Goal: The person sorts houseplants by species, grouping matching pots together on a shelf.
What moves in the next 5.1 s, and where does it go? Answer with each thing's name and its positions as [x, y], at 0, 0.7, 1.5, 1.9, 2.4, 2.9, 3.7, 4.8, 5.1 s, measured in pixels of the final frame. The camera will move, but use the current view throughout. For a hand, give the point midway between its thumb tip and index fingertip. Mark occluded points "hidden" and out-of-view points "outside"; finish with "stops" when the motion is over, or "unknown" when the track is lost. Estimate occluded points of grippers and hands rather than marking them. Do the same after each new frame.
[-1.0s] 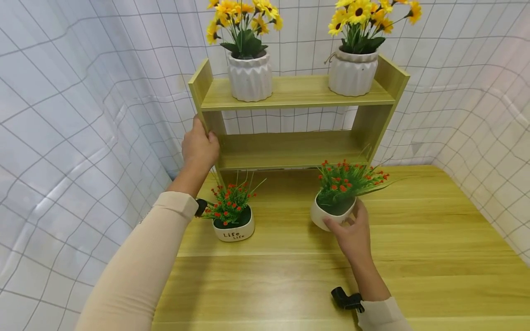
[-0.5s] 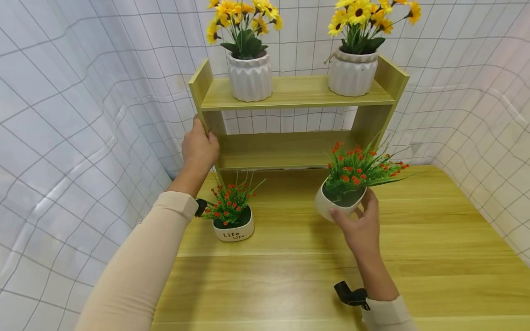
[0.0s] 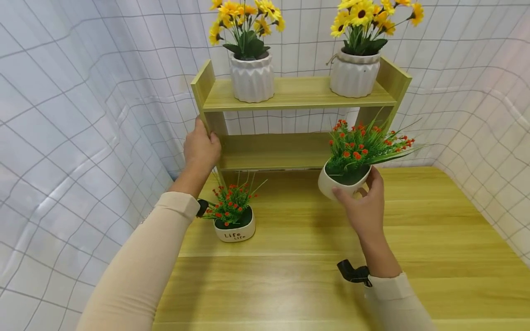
oval white pot with red flowers: [347, 171] [345, 157] [340, 148] [338, 144] [338, 140] [337, 138] stops
right hand: [342, 174] [339, 159] [332, 148] [332, 145] [333, 142] [332, 140] [329, 137] [267, 199] [251, 211]

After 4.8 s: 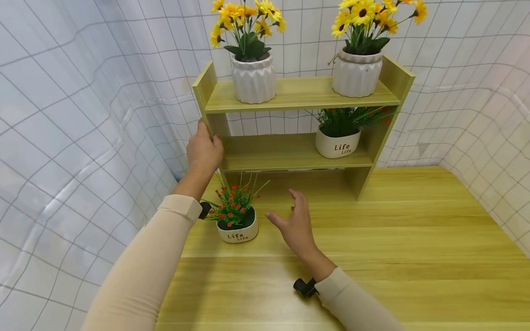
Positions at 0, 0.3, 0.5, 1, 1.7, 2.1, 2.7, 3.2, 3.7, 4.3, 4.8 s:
oval white pot with red flowers: [236, 218] [236, 218] [236, 218] [236, 218] [240, 216] [251, 206] [265, 171] [268, 153] [264, 148] [262, 143] [261, 140]
right hand: [269, 200] [253, 212] [246, 216] [242, 219] [241, 217] [253, 208] [268, 172] [270, 154] [266, 150] [264, 144] [263, 139]

